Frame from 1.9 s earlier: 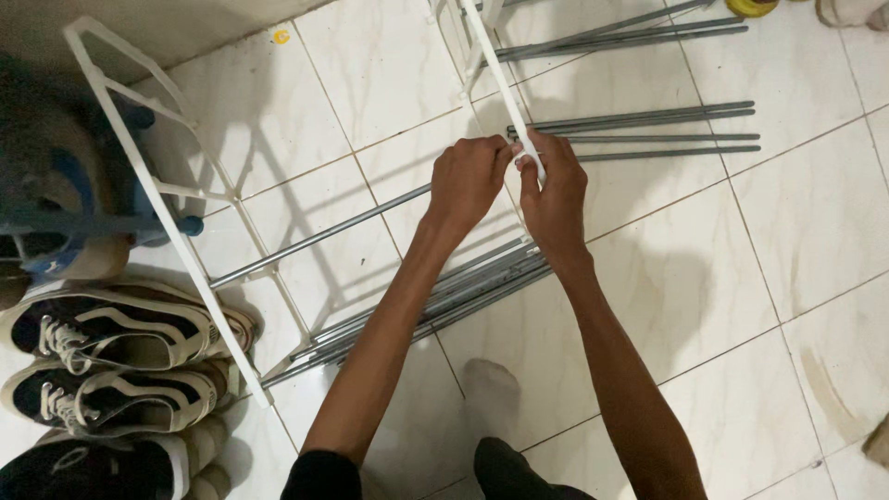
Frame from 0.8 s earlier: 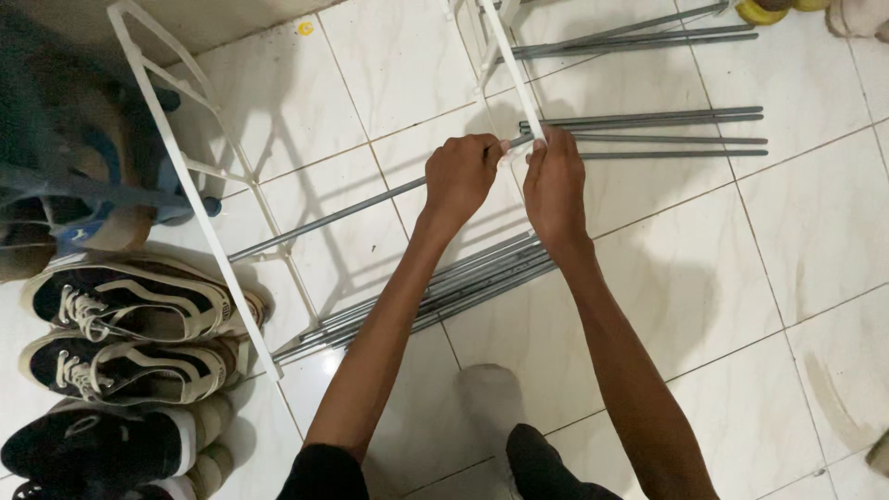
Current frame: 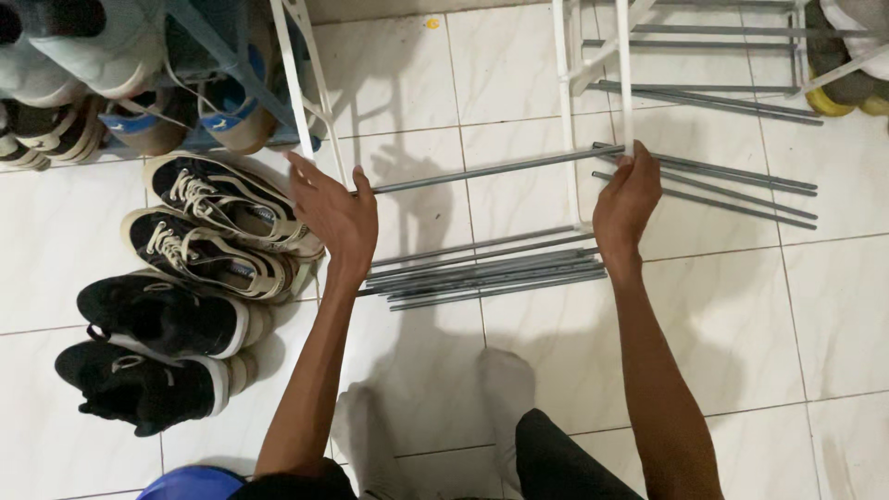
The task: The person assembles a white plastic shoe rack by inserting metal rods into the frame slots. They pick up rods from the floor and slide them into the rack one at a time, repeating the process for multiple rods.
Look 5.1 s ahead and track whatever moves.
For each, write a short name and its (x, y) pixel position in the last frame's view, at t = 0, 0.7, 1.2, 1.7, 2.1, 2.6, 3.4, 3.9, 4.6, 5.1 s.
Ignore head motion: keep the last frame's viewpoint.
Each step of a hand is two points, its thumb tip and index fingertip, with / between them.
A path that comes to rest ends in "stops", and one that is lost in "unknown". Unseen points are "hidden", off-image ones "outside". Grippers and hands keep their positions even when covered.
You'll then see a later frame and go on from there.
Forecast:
white plastic shoe rack: (458, 153) (460, 152) (453, 131) stops
gray metal rod: hidden hidden hidden hidden hidden hidden hidden (477, 222) (459, 149) (438, 130)
bundle of gray metal rods: (486, 278) (486, 278) (486, 278) (486, 278) (479, 274) (485, 266) (477, 236) (472, 236) (455, 237) (455, 237)
left hand: (354, 170)/(282, 150) (371, 187)/(279, 144) (355, 199)/(286, 168) (429, 243)/(426, 218) (492, 272)/(490, 258) (499, 291)/(498, 243) (479, 246)/(478, 227) (469, 233)/(475, 225) (417, 152)/(414, 144) (383, 142)/(380, 131)
right hand: (628, 161)/(630, 144) (629, 164)/(643, 146) (594, 175)/(610, 159) (573, 194)/(582, 190) (542, 251)/(541, 238) (524, 281)/(520, 242) (527, 235)/(522, 220) (529, 226)/(525, 220) (473, 153)/(468, 149) (420, 140)/(414, 135)

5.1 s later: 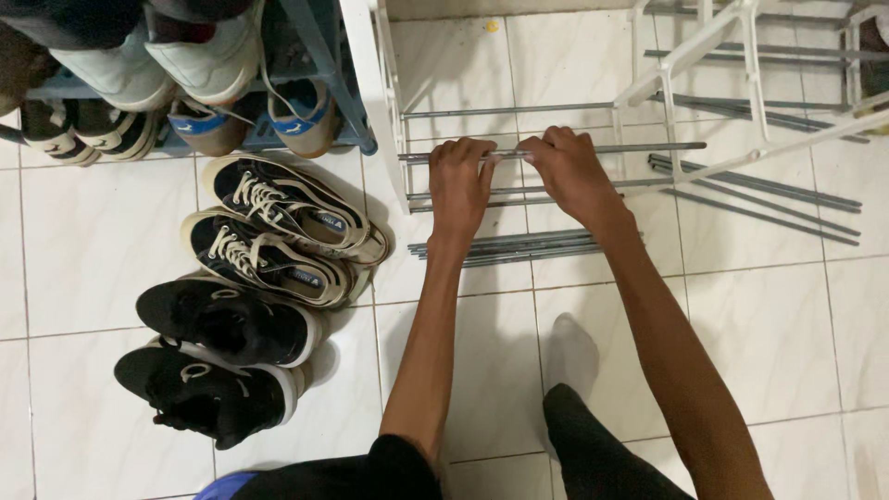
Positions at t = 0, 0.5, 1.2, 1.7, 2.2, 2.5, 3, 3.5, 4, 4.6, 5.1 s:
white plastic shoe rack: (535, 132) (535, 132) (535, 132) (537, 134) (541, 134) (538, 135) (537, 136) (544, 137) (556, 140) (577, 148) (588, 144)
gray metal rod: (550, 151) (565, 131) (559, 121) (563, 122) (558, 122) (556, 123) (551, 129) (545, 145) (553, 140) (565, 152) (566, 148)
left hand: (494, 158)/(492, 147) (480, 147)/(479, 129) (452, 169)/(407, 145) (444, 173)/(406, 145) (440, 174)/(397, 137) (438, 176)/(398, 137) (442, 172)/(396, 136) (441, 170)/(406, 128) (550, 144)/(555, 135) (598, 156)/(604, 139) (667, 154)/(696, 134)
right hand: (529, 159)/(522, 153) (500, 137)/(502, 134) (495, 126)/(495, 128) (487, 134)/(492, 129) (484, 132)/(484, 128) (478, 130)/(480, 132) (469, 138)/(470, 136) (474, 154)/(480, 143) (575, 153)/(580, 133) (696, 164)/(702, 123) (682, 169)/(712, 132)

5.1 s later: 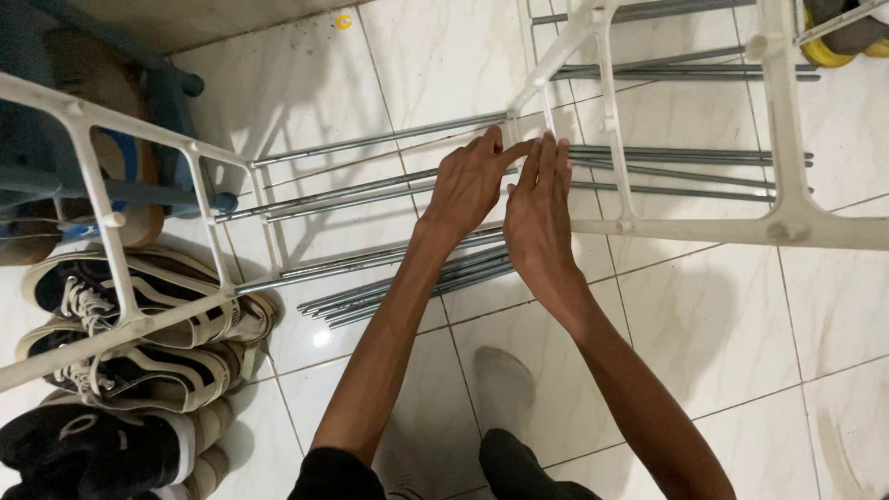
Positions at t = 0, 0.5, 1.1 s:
right hand: (518, 187)/(539, 141) (510, 187)/(539, 137) (515, 207)/(547, 167)

